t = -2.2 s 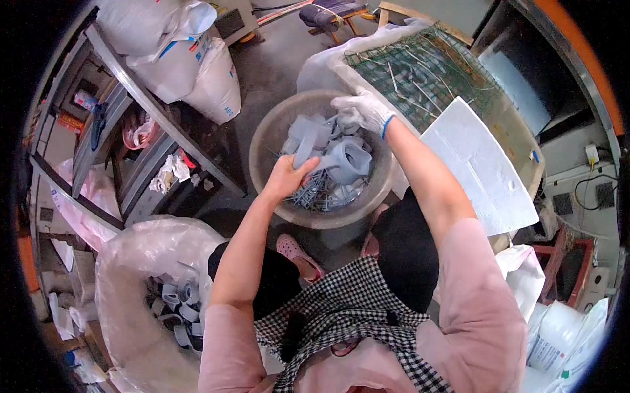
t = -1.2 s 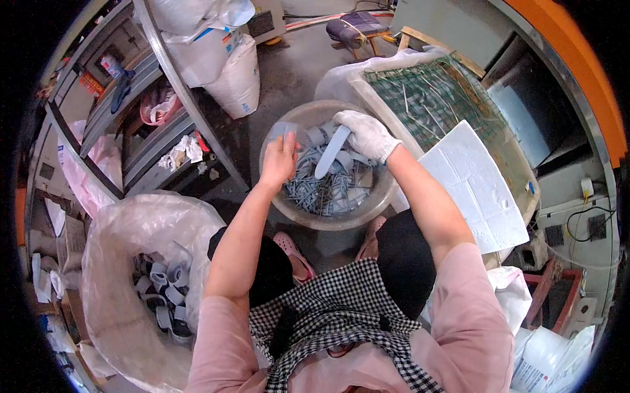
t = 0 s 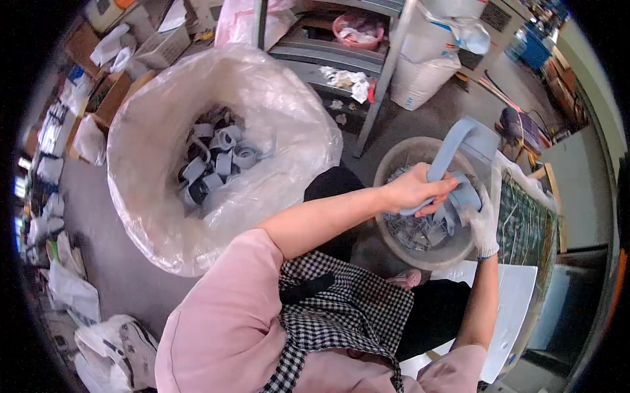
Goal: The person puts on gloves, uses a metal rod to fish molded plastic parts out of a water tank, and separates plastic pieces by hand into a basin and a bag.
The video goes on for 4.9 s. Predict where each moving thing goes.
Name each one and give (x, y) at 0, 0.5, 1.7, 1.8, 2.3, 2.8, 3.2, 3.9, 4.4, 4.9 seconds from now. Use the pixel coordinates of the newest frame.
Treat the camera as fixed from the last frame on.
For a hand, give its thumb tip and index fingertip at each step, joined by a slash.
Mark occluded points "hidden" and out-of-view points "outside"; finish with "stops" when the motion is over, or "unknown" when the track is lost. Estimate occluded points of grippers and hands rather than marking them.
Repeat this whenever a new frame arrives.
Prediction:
gray plastic ring with handle: (467, 145) (371, 113) hidden hidden hidden hidden hidden hidden hidden hidden
gray plastic ring with handle: (461, 195) (446, 182) (481, 342) (475, 340) (484, 335) hidden hidden hidden hidden hidden
gray plastic ring with handle: hidden hidden hidden hidden hidden hidden hidden (438, 198) (473, 190) (480, 202)
left hand: (455, 184)/(439, 200) (367, 134)/(379, 153) (457, 204)/(457, 199) (453, 205)/(453, 200) (448, 214)/(452, 210) (452, 214)/(455, 210) (434, 203)/(433, 193) (433, 167)/(432, 157) (453, 186)/(454, 175) (472, 180)/(464, 180)
right hand: (461, 209)/(472, 177) (451, 201)/(467, 176) (492, 341)/(487, 347) (490, 336)/(486, 341) (497, 336)/(494, 342) (498, 334)/(499, 328) (552, 290)/(554, 282) (431, 201)/(434, 197) (476, 213)/(486, 202) (484, 208)/(482, 191)

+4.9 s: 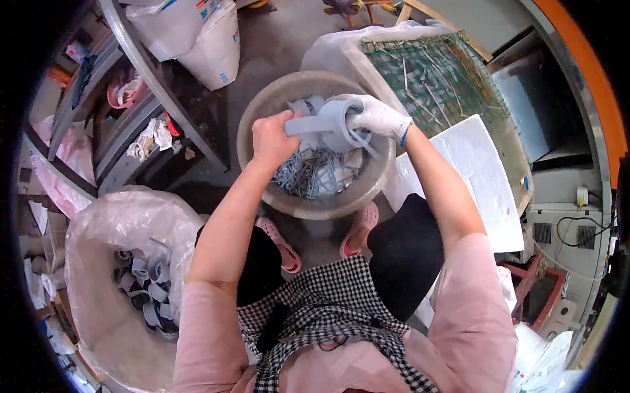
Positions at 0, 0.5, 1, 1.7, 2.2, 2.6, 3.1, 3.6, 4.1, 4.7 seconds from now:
gray plastic ring with handle: (334, 125) (339, 123) (315, 132) (282, 91) (287, 105) (251, 114) (242, 115) (251, 128) (241, 89) (258, 93)
gray plastic ring with handle: hidden hidden hidden (341, 126) (332, 114) (295, 99) (273, 90) (270, 115) (294, 76) (308, 88)
gray plastic ring with handle: hidden hidden hidden hidden hidden (345, 126) (352, 86) (329, 98) (340, 122) (343, 132)
left hand: (300, 117)/(292, 126) (304, 115)/(297, 124) (290, 135)/(286, 131) (285, 103)/(283, 111) (285, 108)/(284, 129) (254, 101)/(264, 120) (261, 104)/(260, 114) (268, 113)/(279, 123) (274, 115)/(274, 122) (299, 122)/(291, 123)
right hand: (346, 126)/(330, 107) (354, 128)/(336, 106) (344, 129)/(335, 124) (350, 119)/(335, 110) (355, 107)/(349, 105) (344, 106)/(341, 100) (367, 95)/(369, 75) (344, 104)/(357, 74) (349, 115)/(338, 95) (350, 119)/(339, 105)

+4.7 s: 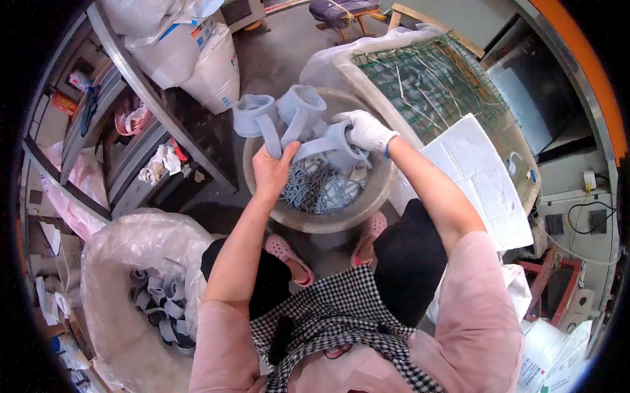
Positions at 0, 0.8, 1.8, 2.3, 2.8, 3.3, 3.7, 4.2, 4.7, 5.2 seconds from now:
long metal rod: (433, 108) (433, 108) (433, 108) (433, 108) (433, 108) (433, 108) (433, 108) (462, 171) (543, 232) (566, 281)
white foam board: (468, 185) (468, 185) (468, 185) (468, 185) (468, 185) (461, 197) (445, 198) (435, 209) (439, 201) (439, 199)
gray plastic ring with handle: (255, 117) (265, 138) (258, 130) (318, 128) (105, 300) hidden hidden hidden hidden hidden
gray plastic ring with handle: (300, 108) (306, 122) (287, 134) (337, 129) (101, 274) hidden hidden hidden hidden hidden
gray plastic ring with handle: (339, 146) (349, 143) (304, 132) (361, 128) (102, 244) hidden hidden hidden hidden hidden
gray plastic ring with handle: (512, 164) (512, 164) (512, 164) (512, 164) (512, 164) (512, 164) (512, 164) (512, 164) (512, 164) (582, 270)
left hand: (295, 141)/(288, 142) (302, 156)/(301, 149) (309, 165)/(302, 153) (299, 227)/(294, 213) (311, 237)/(310, 225) (400, 202)/(398, 174) (484, 226)/(500, 214) (483, 225)/(492, 218) (482, 225)/(490, 219) (479, 228)/(487, 221)
right hand: (345, 133)/(333, 121) (355, 137)/(343, 125) (306, 126)/(305, 125) (326, 138)/(337, 119) (131, 316)/(115, 287) (505, 198)/(516, 185) (527, 240)/(523, 234) (501, 246)/(500, 244) (555, 297)/(560, 287) (568, 328)/(571, 323)

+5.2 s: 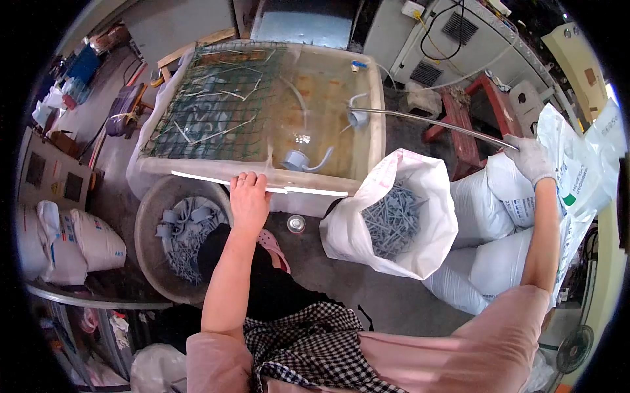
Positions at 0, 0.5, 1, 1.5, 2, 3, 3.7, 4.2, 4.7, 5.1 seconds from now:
long metal rod: (435, 121) (450, 121) (424, 135) (368, 132) (323, 119) (384, 143) (388, 143) (380, 168) (319, 155) (352, 149)
gray plastic ring with handle: (300, 160) (300, 160) (300, 160) (300, 160) (300, 160) (292, 167) (288, 162) (283, 160) (261, 144) (266, 136)
gray plastic ring with handle: (357, 115) (355, 118) (337, 122) (291, 110) hidden hidden hidden hidden hidden hidden
left hand: (267, 193)/(263, 183) (265, 194)/(261, 185) (263, 195)/(259, 186) (263, 197)/(259, 186) (262, 194)/(259, 184) (262, 197)/(260, 187) (258, 199)/(257, 189) (261, 198)/(258, 188) (257, 198)/(255, 188) (252, 203)/(250, 191)
right hand: (509, 151)/(510, 141) (534, 148)/(534, 139) (500, 152)/(498, 144) (438, 156)/(439, 148) (386, 132)/(389, 127) (485, 136)/(490, 138) (506, 149)/(508, 152) (466, 172)/(466, 169) (369, 161)/(373, 157) (440, 159)/(440, 154)

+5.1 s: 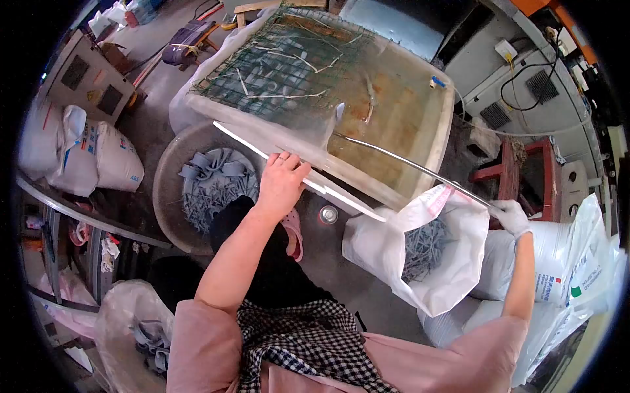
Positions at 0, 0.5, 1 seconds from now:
long metal rod: (418, 168) (418, 171) (386, 155)
right hand: (491, 210)/(491, 205) (491, 233)/(489, 230) (443, 189)/(443, 187)

